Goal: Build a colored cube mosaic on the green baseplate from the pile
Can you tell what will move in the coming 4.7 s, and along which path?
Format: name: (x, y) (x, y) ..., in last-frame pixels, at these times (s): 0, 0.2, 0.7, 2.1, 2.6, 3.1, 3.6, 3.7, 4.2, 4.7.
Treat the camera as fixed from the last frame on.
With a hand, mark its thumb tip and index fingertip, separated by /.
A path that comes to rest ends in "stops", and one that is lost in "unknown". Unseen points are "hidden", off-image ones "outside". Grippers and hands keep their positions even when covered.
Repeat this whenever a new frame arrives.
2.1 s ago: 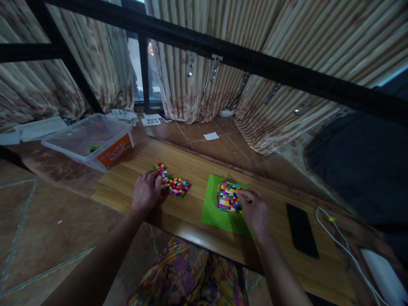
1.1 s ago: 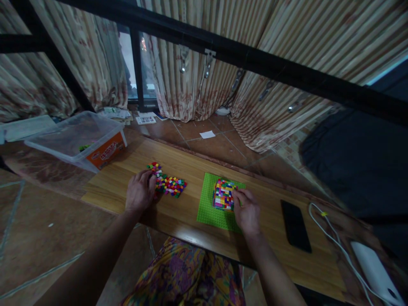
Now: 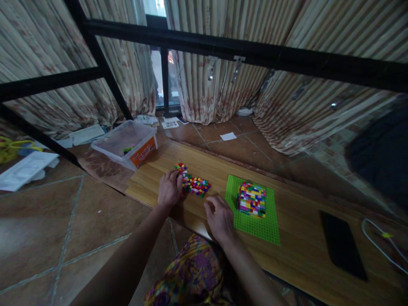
pile of small colored cubes: (194, 183) (194, 183) (191, 185) (189, 188) (196, 192) hidden hidden hidden (190, 185) (201, 185)
left hand: (182, 176)/(182, 173) (179, 176)/(181, 172) (178, 164)/(181, 160) (168, 179)/(170, 171) (184, 176)/(182, 168) (188, 177)/(188, 171) (187, 176)/(189, 173) (187, 176)/(189, 173) (184, 176)/(184, 169) (242, 211)/(247, 204)
right hand: (207, 203)/(205, 202) (202, 200)/(200, 198) (201, 196)/(199, 197) (198, 176)/(195, 178) (186, 173)/(184, 174) (186, 174)/(184, 176) (185, 174)/(185, 178) (185, 174)/(185, 177) (200, 173)/(196, 174) (252, 206)/(244, 205)

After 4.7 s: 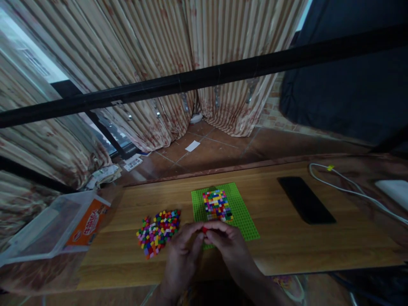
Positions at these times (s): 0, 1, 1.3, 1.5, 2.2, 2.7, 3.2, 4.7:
small red cube: (205, 229) (205, 197) stops
left hand: (203, 237)/(206, 225) (205, 199)/(206, 200) (205, 197)/(205, 198) (206, 197)/(205, 197) (205, 197)/(205, 199) (161, 228)/(165, 224) (156, 224)/(162, 222) (198, 205)/(205, 203)
right hand: (204, 230)/(202, 229) (235, 203)/(235, 203) (236, 204)/(236, 205) (235, 206)/(235, 207) (237, 208)/(236, 208) (257, 214)/(257, 212) (254, 214)/(256, 211) (252, 212)/(251, 210)

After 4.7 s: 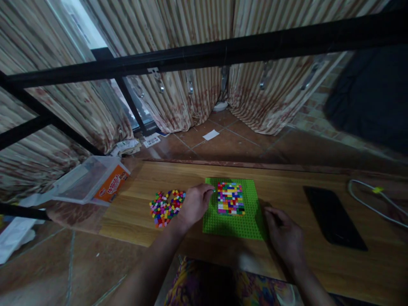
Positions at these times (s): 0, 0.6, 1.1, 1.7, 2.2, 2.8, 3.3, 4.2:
small pinkish-red cube: (214, 190) (224, 187) (222, 185) (220, 184) (220, 183) hidden hidden hidden
left hand: (212, 191)/(218, 192) (223, 191)/(226, 194) (221, 189)/(222, 188) (222, 189)/(218, 184) (159, 212)/(162, 209) (150, 211)/(155, 209) (156, 225)/(159, 221) (165, 217)/(165, 215)

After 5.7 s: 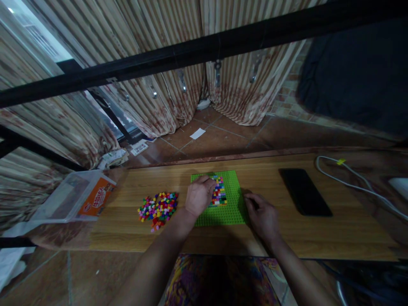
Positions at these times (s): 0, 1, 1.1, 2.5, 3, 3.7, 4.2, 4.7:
small red cube: hidden (149, 232) (149, 232) (205, 183) (209, 179) (210, 180) (206, 181) hidden
left hand: (215, 185)/(216, 189) (149, 234)/(152, 231) (147, 238)/(150, 235) (207, 190)/(211, 192) (210, 186)/(211, 186) (210, 189)/(211, 191) (207, 191)/(210, 190) (155, 233)/(158, 229)

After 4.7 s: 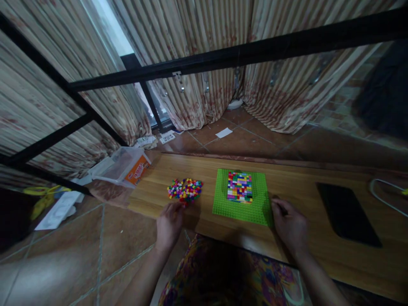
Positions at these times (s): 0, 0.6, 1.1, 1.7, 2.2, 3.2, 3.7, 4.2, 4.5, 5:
small red cube: (183, 205) (182, 204) (184, 199) (235, 177) (235, 176) (237, 175) hidden hidden hidden hidden
small red cube: hidden hidden hidden hidden hidden hidden hidden (183, 205) (183, 204) (192, 196)
left hand: (182, 209)/(184, 206) (182, 208)/(184, 208) (188, 197)/(190, 195) (232, 183)/(237, 181) (234, 182)/(239, 175) (235, 181)/(240, 176) (213, 184)/(216, 179) (180, 213)/(180, 209) (184, 207)/(186, 207) (194, 197)/(197, 197)

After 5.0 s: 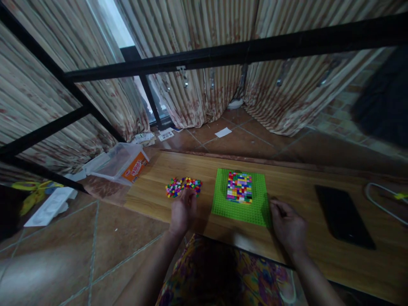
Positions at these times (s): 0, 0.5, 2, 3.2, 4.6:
small red cube: (192, 195) (233, 177) (232, 176) hidden hidden
small colored cube: hidden hidden hidden (178, 197) (227, 175)
left hand: (194, 196)/(196, 196) (230, 183)/(234, 183) (229, 183)/(233, 184) (178, 201)/(183, 197) (227, 177)/(232, 178)

